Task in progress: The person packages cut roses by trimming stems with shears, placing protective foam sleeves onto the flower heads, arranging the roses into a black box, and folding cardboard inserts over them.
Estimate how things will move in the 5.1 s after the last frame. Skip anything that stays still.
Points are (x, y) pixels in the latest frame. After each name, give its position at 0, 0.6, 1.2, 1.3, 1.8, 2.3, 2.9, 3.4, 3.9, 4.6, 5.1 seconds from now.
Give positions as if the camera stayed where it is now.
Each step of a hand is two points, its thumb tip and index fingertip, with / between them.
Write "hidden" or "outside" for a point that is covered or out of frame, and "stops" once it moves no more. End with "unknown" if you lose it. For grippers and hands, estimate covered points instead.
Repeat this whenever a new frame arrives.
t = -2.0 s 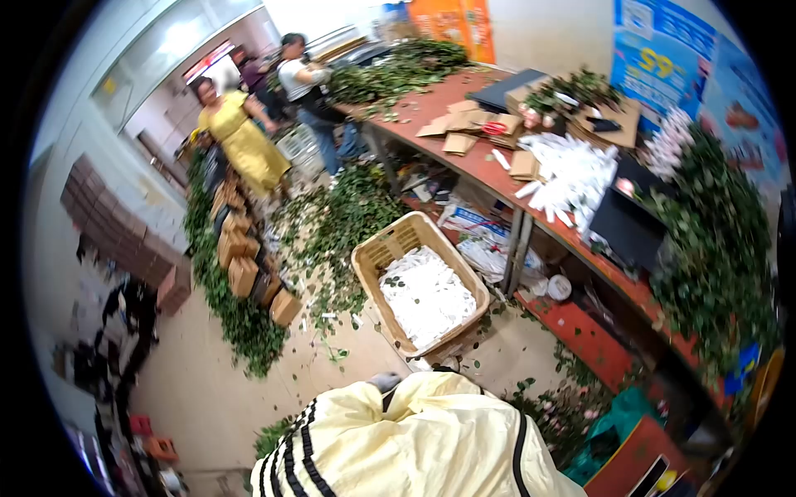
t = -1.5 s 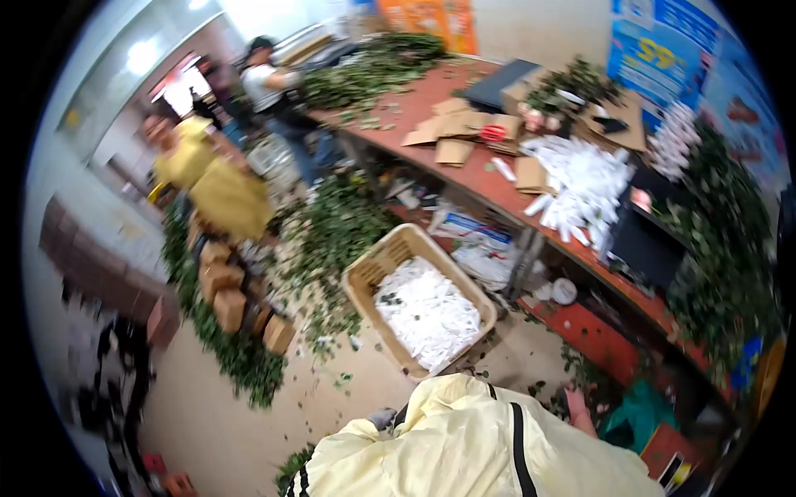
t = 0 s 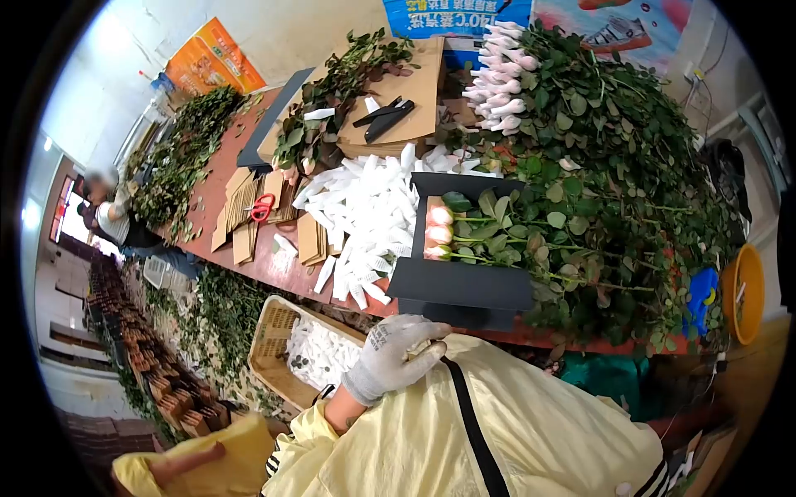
black cardboard box: (460, 255) (460, 255) (473, 235) (475, 230) (469, 250) (463, 260) (445, 256) (463, 265) stops
left hand: (442, 348)/(445, 330) (412, 217)/(418, 197) (435, 265)/(437, 256) (433, 261)/(436, 253) (383, 270)/(380, 237) (390, 327)/(392, 326) (383, 357)/(382, 355) (396, 331)/(398, 330) (447, 338)/(447, 335) (426, 381)/(427, 378) (397, 395)/(401, 398)
right hand: (582, 318)/(582, 318) (538, 395)/(549, 398) (519, 240)/(508, 222) (523, 203)/(510, 184) (536, 265)/(530, 224) (521, 321)/(509, 280) (498, 326)/(486, 287) (458, 366)/(459, 346) (524, 451)/(535, 442) (529, 416)/(533, 403) (512, 390)/(511, 379)

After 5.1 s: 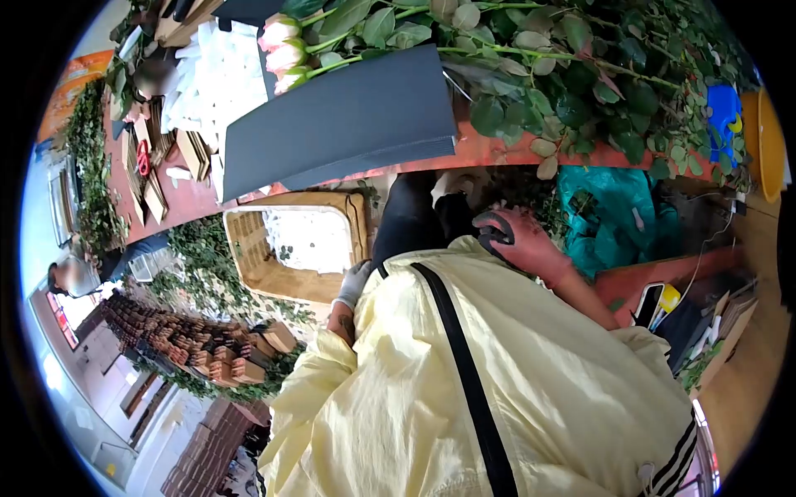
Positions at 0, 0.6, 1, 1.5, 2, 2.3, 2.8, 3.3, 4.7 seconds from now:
red-handled scissors: (143, 158) (143, 158) (143, 159) (107, 202) outside hidden hidden hidden (184, 187)
left hand: (369, 262)/(375, 262) (264, 264)/(275, 257) (137, 183)/(130, 173) (78, 206)/(74, 198) unknown
right hand: (490, 242)/(486, 225) (471, 230)/(472, 204) (425, 194)/(433, 178) (350, 320)/(343, 277) unknown

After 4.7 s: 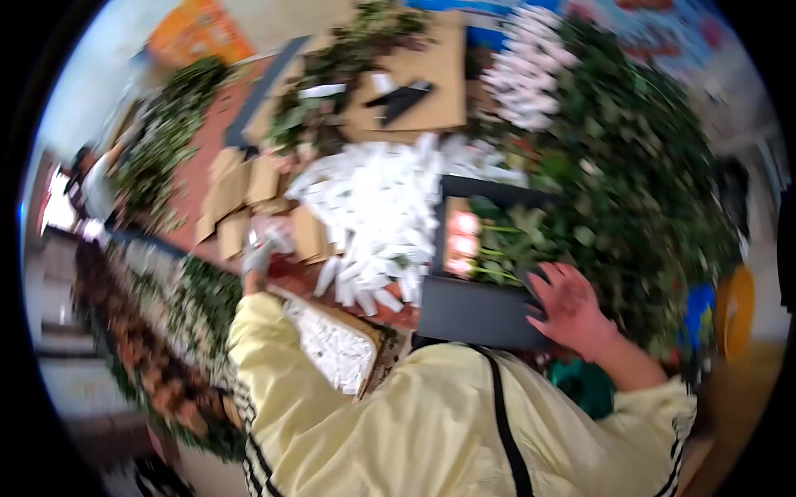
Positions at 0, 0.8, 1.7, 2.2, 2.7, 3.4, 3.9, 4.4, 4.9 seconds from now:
pink long-stemmed rose: hidden hidden hidden hidden (600, 87) (677, 77) (673, 118) hidden (649, 235)
white foam net sleeve: hidden hidden hidden hidden (562, 66) (653, 50) (651, 106) hidden (607, 233)
left hand: (270, 239)/(265, 242) (507, 294)/(509, 287) (498, 294)/(504, 288) (503, 294)/(508, 286) (506, 292)/(509, 286) (542, 306)/(547, 275) (612, 165)/(611, 127) (586, 244)/(592, 191) (648, 294)/(651, 208)
right hand: (530, 319)/(533, 279) (633, 107)/(627, 96) (601, 72)/(595, 66) (601, 77)/(603, 54) (616, 90)/(613, 87) (692, 98)/(683, 86) (691, 131)/(689, 104) unknown

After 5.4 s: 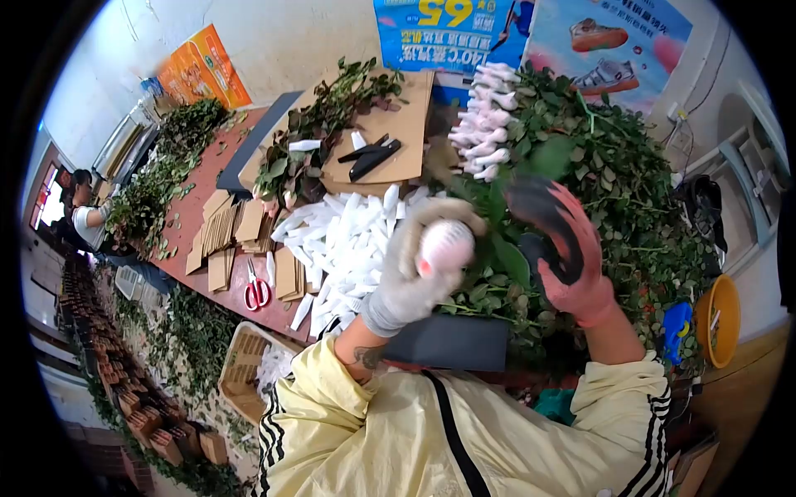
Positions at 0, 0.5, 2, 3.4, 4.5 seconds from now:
pink long-stemmed rose: (475, 239) (491, 259) (448, 257) (559, 245) (670, 112)
white foam net sleeve: (446, 246) (459, 280) (428, 269) hidden hidden
left hand: (462, 270)/(463, 210) (471, 297)/(465, 251) (415, 308)/(385, 302) (549, 283)/(546, 220) (411, 330)/(415, 303)
right hand: (538, 246)/(540, 200) (501, 250)/(481, 221) (468, 248)/(448, 229) (533, 257)/(544, 220) (706, 98)/(712, 80)

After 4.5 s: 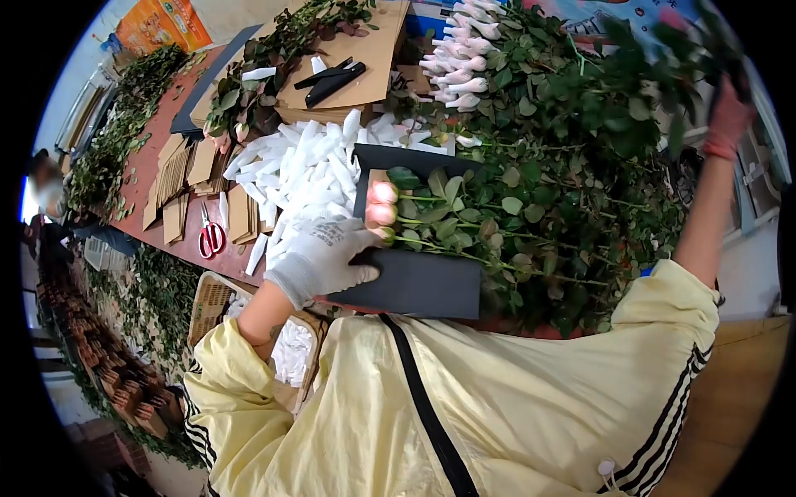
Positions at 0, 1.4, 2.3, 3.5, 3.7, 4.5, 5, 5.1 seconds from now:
pink long-stemmed rose: (678, 68) (397, 177) (712, 81) hidden (451, 151) (410, 187) stops
left hand: (369, 271)/(374, 239) (394, 236)/(388, 205) (391, 238)/(389, 204) (390, 236)/(388, 207) (390, 233)/(387, 208) (375, 220)/(387, 204) (357, 200)/(363, 178) (366, 192)/(371, 176)
right hand: (721, 68)/(729, 56) (433, 178)/(418, 165) unknown

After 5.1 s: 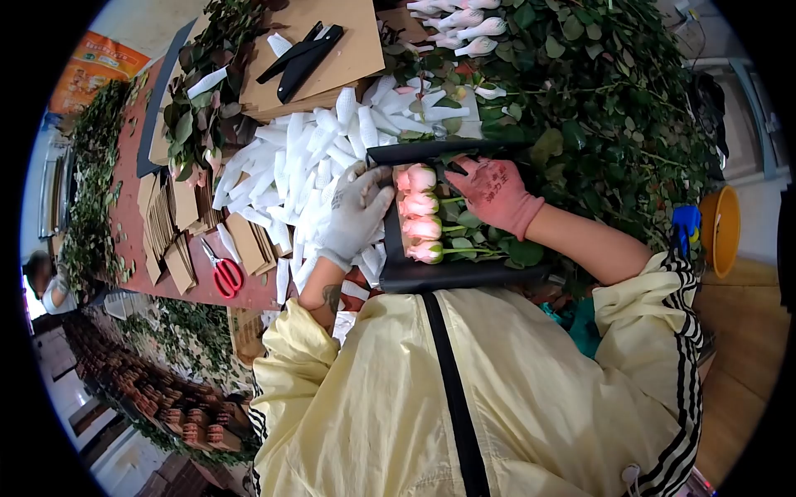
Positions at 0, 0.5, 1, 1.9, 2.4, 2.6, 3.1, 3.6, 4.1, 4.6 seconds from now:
pink long-stemmed rose: hidden hidden hidden outside hidden hidden (591, 87) (482, 150) (521, 128) (550, 154)
white foam net sleeve: hidden hidden hidden outside outside outside (556, 104) (397, 220) (492, 148) (538, 200)
left hand: (393, 199)/(393, 173) (399, 190)/(393, 170) (452, 246)/(452, 201) (450, 231)/(437, 186) (450, 229)/(437, 185) (447, 227)/(434, 185) (577, 307)/(553, 13) (383, 260)/(360, 215) (395, 316)/(313, 265) (519, 227)/(512, 161)
right hand: (468, 201)/(447, 174) (468, 195)/(449, 175) (464, 192)/(450, 178) outside unknown

